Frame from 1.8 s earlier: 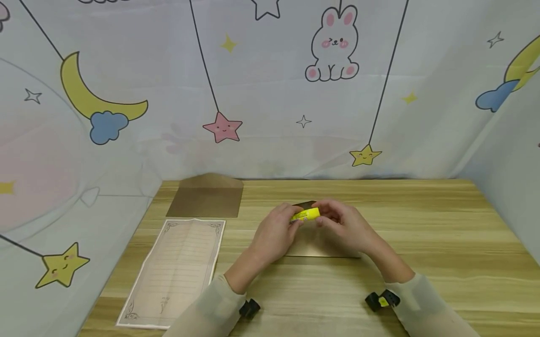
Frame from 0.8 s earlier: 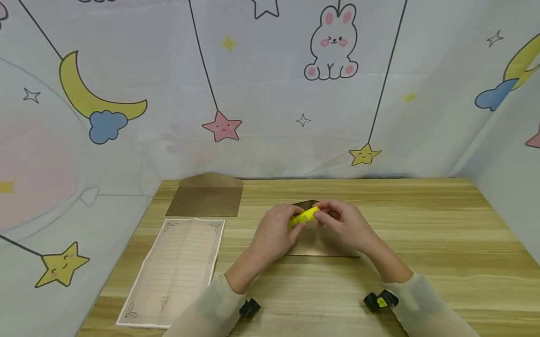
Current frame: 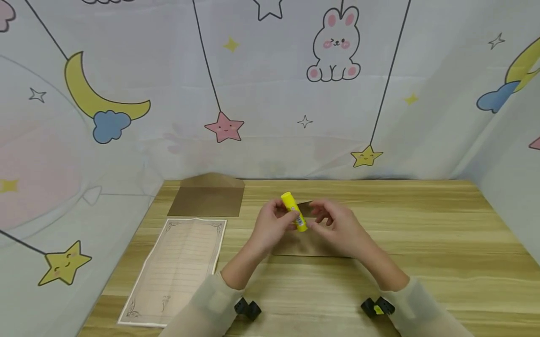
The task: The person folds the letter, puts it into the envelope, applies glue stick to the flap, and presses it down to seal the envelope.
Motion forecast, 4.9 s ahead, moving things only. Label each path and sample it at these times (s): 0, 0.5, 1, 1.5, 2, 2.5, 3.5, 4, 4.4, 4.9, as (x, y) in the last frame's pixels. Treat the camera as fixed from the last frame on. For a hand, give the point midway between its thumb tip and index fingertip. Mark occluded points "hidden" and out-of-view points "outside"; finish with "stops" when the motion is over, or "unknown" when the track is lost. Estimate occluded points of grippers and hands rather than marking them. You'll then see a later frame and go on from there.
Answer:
yellow glue stick: (294, 212) (303, 214) (318, 210) (345, 205) (379, 199) (390, 199) (390, 203) stops
left hand: (291, 208) (298, 213) (297, 210) (287, 209) (275, 215) (274, 217) unknown
right hand: (303, 215) (297, 218) (311, 212) (339, 206) (370, 201) (383, 202) stops

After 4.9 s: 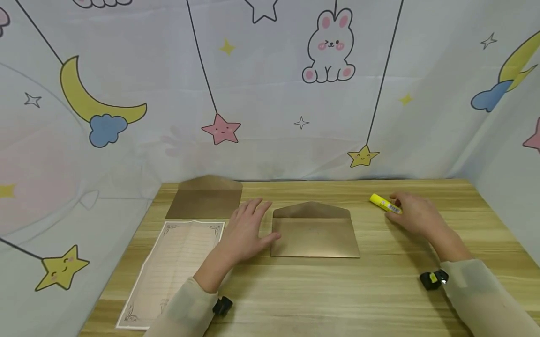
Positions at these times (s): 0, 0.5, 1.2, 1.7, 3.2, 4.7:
left hand: (271, 217) (275, 206) (277, 207) (276, 210) (278, 229) (278, 230)
right hand: (380, 203) (359, 197) (332, 209) (333, 209) (320, 230) (331, 228)

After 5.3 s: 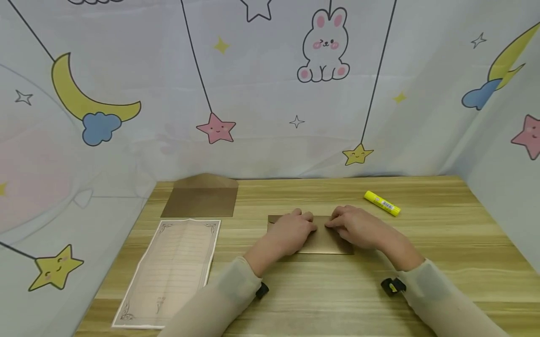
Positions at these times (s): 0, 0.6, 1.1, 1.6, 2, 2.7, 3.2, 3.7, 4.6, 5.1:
gold-brown envelope: (314, 235) (311, 234) (309, 234) (307, 225) (306, 208) (306, 195) stops
left hand: (306, 231) (304, 231) (282, 236) (277, 231) (275, 218) (274, 204) (271, 205) (246, 202) (166, 237) (163, 238)
right hand: (326, 226) (326, 227) (323, 236) (327, 230) (328, 218) (325, 206) (327, 205) (333, 206) (338, 211) (337, 211)

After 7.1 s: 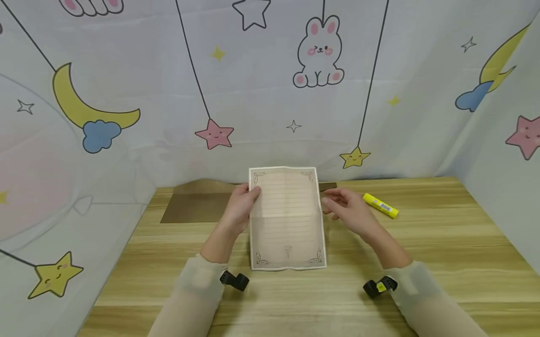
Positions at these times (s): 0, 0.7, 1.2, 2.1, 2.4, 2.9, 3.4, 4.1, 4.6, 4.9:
cream lined letter paper: (287, 216) (302, 220) (307, 209) (304, 215) (302, 213) (304, 219) (310, 229) (310, 257) (300, 218) (301, 210)
left hand: (256, 186) (270, 191) (278, 196) (273, 202) (273, 200) (270, 205) (273, 212) (290, 231) (277, 212) (275, 209)
right hand: (318, 196) (322, 199) (329, 194) (325, 195) (327, 196) (328, 197) (326, 198) (311, 212) (319, 201) (317, 204)

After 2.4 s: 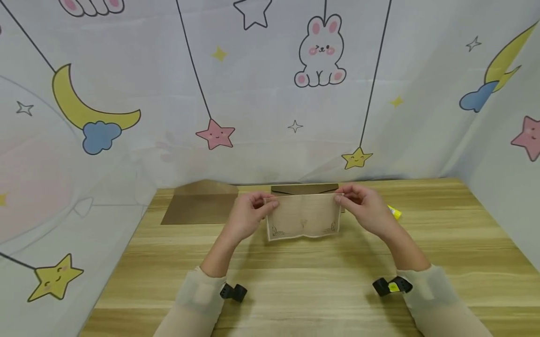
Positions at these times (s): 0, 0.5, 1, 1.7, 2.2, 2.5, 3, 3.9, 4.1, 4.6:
cream lined letter paper: (304, 215) (305, 221) (312, 231) (311, 260) (302, 220) (302, 211) (305, 208) (304, 219) (304, 219) (305, 225)
left hand: (274, 202) (271, 206) (274, 214) (292, 233) (278, 213) (276, 210) (278, 207) (277, 207) (279, 210) (282, 215)
right hand: (329, 197) (330, 198) (327, 199) (313, 214) (321, 203) stops

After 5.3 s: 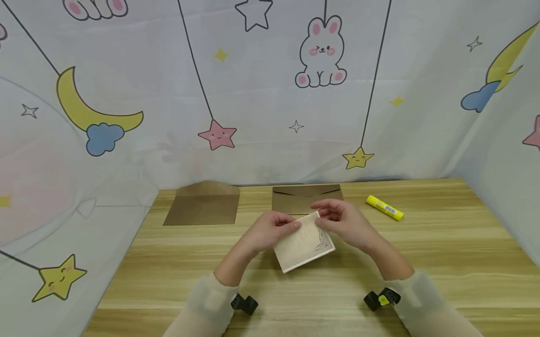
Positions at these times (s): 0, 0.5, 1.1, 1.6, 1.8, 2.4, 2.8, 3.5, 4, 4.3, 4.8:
cream lined letter paper: (303, 242) (305, 240) (312, 218) (314, 228) (317, 237) (308, 210) (299, 188) (308, 196) (316, 195) (321, 195) (332, 206)
left hand: (296, 225) (297, 224) (286, 215) (291, 222) (295, 227) (281, 207) (275, 199) (302, 221) (297, 220) (263, 205) (199, 194)
right hand: (307, 215) (306, 222) (321, 204) (312, 213) (306, 218) (315, 206) (304, 210) (316, 201) (324, 194) (329, 193) (339, 201)

